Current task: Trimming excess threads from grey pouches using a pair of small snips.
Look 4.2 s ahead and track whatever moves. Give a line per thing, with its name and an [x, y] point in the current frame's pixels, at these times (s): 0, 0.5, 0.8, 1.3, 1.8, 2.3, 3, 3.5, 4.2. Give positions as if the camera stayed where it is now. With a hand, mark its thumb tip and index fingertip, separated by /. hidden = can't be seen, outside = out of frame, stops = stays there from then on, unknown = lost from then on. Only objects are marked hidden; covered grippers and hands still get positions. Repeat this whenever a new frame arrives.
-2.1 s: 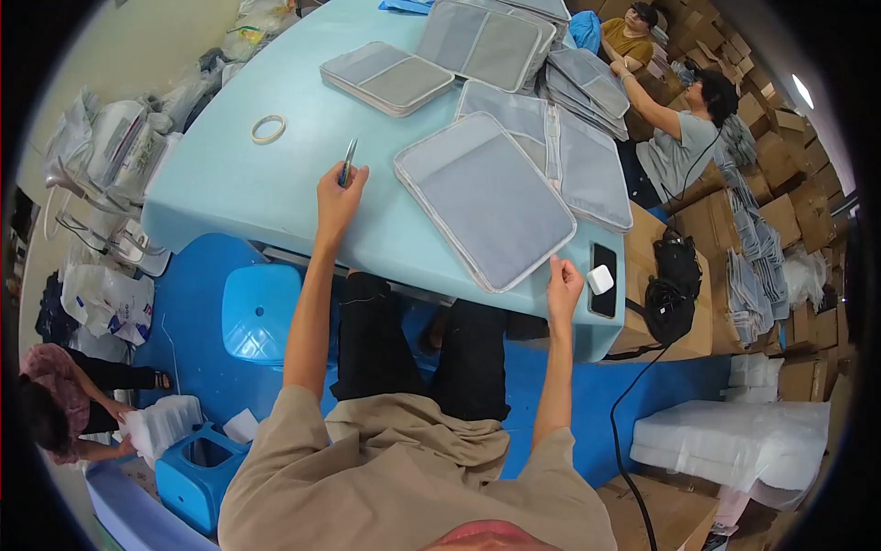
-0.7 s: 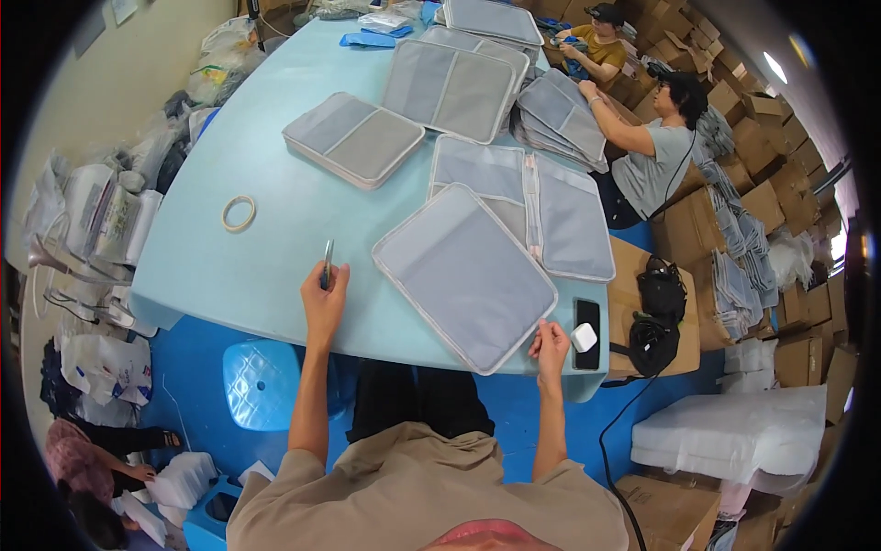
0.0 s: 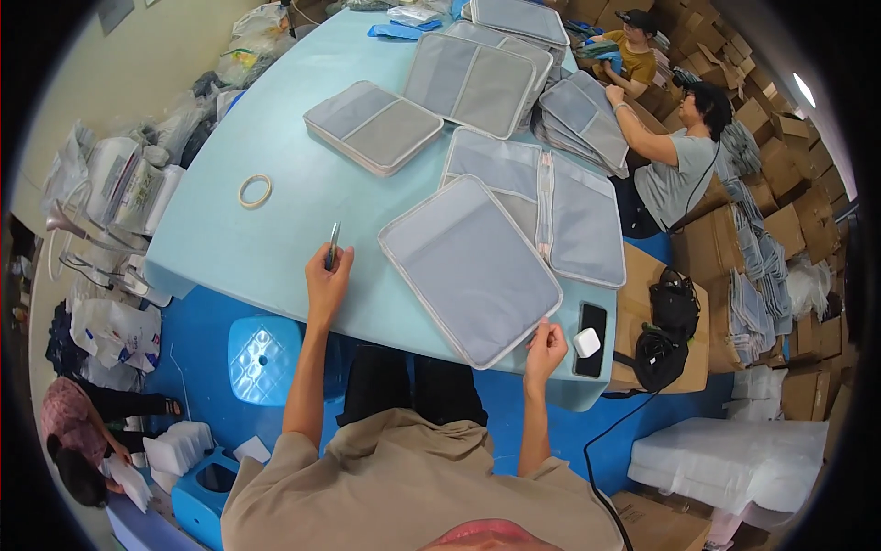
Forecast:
grey zippered pouch: [471, 271] [465, 274] [467, 271] [470, 272] [462, 267] [468, 261] [458, 264] [434, 307] [485, 226]
small thread snips: [332, 249] [326, 250] [355, 258] [334, 252] [327, 250] [329, 247] [327, 246] [323, 245] [313, 248]
left hand: [350, 249]/[341, 265] [344, 248]/[335, 264] [362, 256]/[349, 265] [352, 250]/[342, 267] [345, 247]/[337, 265] [346, 245]/[339, 262] [344, 246]/[337, 263] [342, 243]/[334, 259] [332, 241]/[329, 260]
right hand: [546, 319]/[538, 338] [527, 329]/[525, 348] [523, 331]/[523, 348] [514, 341]/[529, 345] [460, 355]/[490, 337] [478, 349]/[478, 347] [533, 323]/[539, 320] [556, 329]/[564, 330] [587, 257]/[581, 261]

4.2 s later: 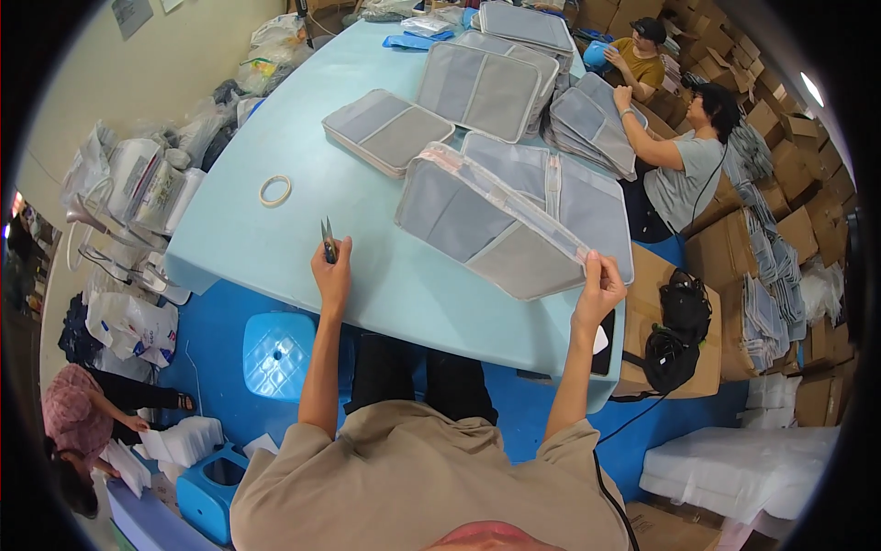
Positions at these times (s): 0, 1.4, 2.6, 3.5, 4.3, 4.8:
grey zippered pouch: [493, 223] [452, 229] [440, 265] [475, 278] stops
small thread snips: [329, 242] [328, 242] [317, 242] [303, 245] [321, 242] [322, 242]
left hand: [348, 237]/[344, 255] [346, 238]/[342, 255] [336, 236]/[334, 251] [324, 237]/[319, 254] [340, 237]/[336, 253] [341, 239]/[339, 252]
right hand: [591, 253]/[586, 257] [517, 281]/[516, 302] [448, 342]/[454, 325] [438, 333]/[447, 333] [451, 332]/[460, 331] [436, 323]/[442, 323]

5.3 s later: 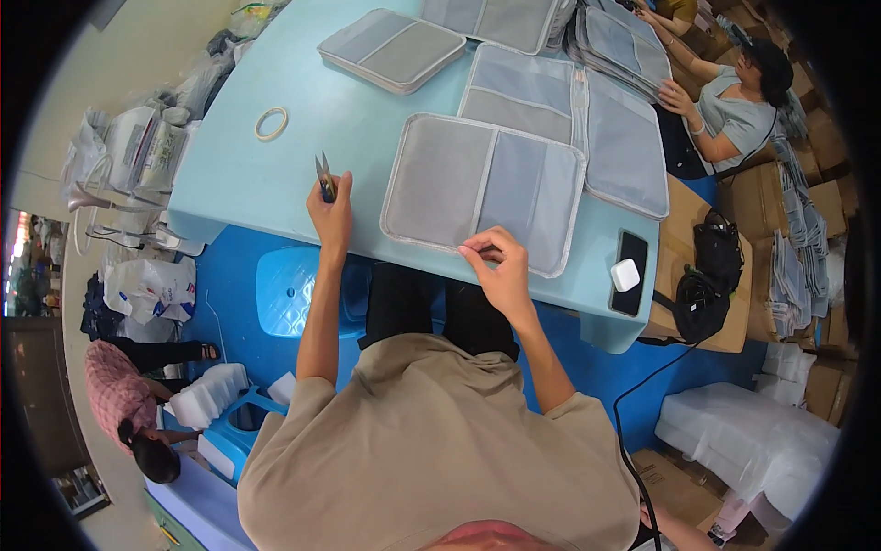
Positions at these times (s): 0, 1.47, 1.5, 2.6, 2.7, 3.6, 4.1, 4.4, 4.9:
small thread snips: [325, 179] [426, 257] [426, 258] [391, 264] [388, 264] [412, 269] stops
left hand: [346, 172]/[343, 191] [435, 260]/[418, 260] [436, 260]/[418, 261] [394, 257]/[386, 275] [393, 256]/[385, 273] [418, 264]/[408, 269] [423, 266]/[412, 268] stops
right hand: [463, 247]/[468, 244] [459, 246]/[465, 245] [458, 247]/[464, 245] [440, 302]/[439, 279] [432, 305]/[432, 280] [441, 280]/[439, 275] [455, 274]/[451, 272] [459, 275]/[454, 275] [450, 282]/[447, 283]

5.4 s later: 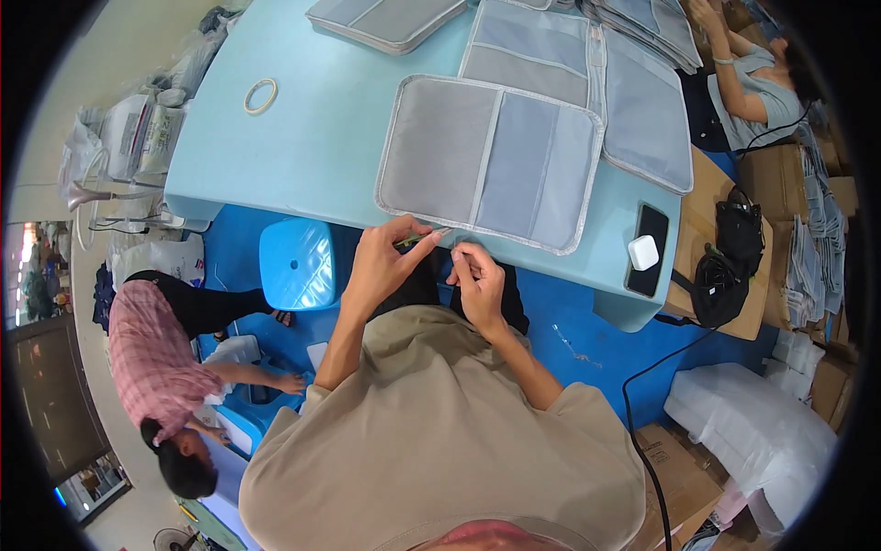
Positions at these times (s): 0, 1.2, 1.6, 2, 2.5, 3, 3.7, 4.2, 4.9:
small thread snips: [420, 240] [430, 246] [433, 248] [469, 249] [470, 246] [469, 247] [455, 253] [449, 247] [492, 238]
left hand: [431, 238]/[419, 236] [442, 250]/[427, 244] [445, 252]/[431, 246] [481, 256]/[463, 248] [485, 247]/[468, 242] [482, 248]/[466, 243] [465, 258]/[458, 253] [461, 250]/[454, 246] [505, 248]/[485, 233]
right hand: [455, 254]/[451, 255] [493, 237]/[489, 232] [495, 238]/[489, 238] [498, 248]/[494, 247] [498, 249]/[494, 247] [495, 252]/[492, 249] [539, 244]/[543, 230] [533, 239]/[526, 228] [539, 233]/[539, 231]

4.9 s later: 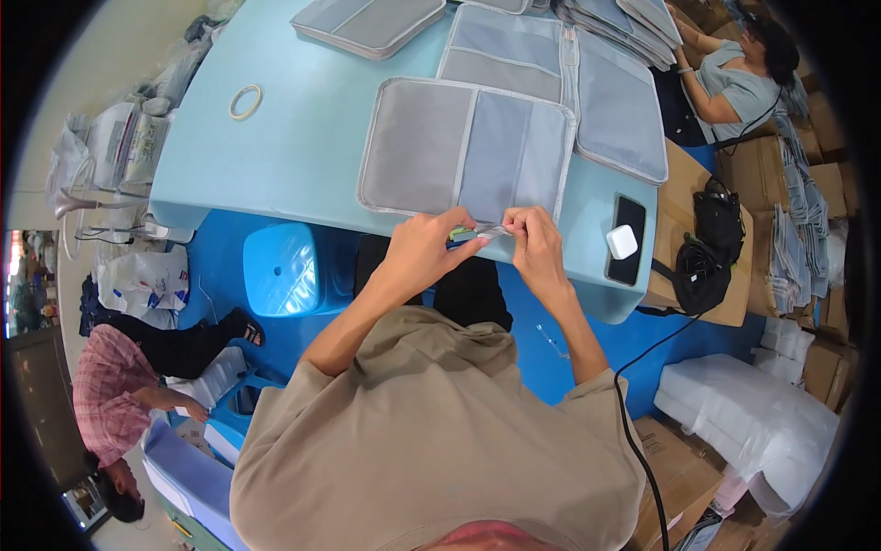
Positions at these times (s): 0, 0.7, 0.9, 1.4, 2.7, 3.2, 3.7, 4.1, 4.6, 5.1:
small thread snips: [472, 233] [476, 229] [476, 226] [474, 224] [490, 226] [457, 223] [447, 214] [441, 213] [309, 148] [295, 150]
left hand: [485, 242]/[465, 228] [493, 236]/[472, 232] [493, 233]/[475, 230] [492, 228]/[474, 227] [508, 235]/[488, 226] [461, 217]/[466, 232] [436, 200]/[467, 210] [428, 199]/[458, 210] [299, 144]/[323, 142] [284, 148]/[305, 140]
right hand: [518, 227]/[518, 225] [518, 231]/[519, 228] [517, 233]/[518, 228] [519, 235]/[522, 234] [531, 239]/[537, 250] [523, 232]/[532, 241] [521, 232]/[527, 241] [518, 230]/[525, 239] [512, 234]/[529, 256] [542, 221]/[556, 251]

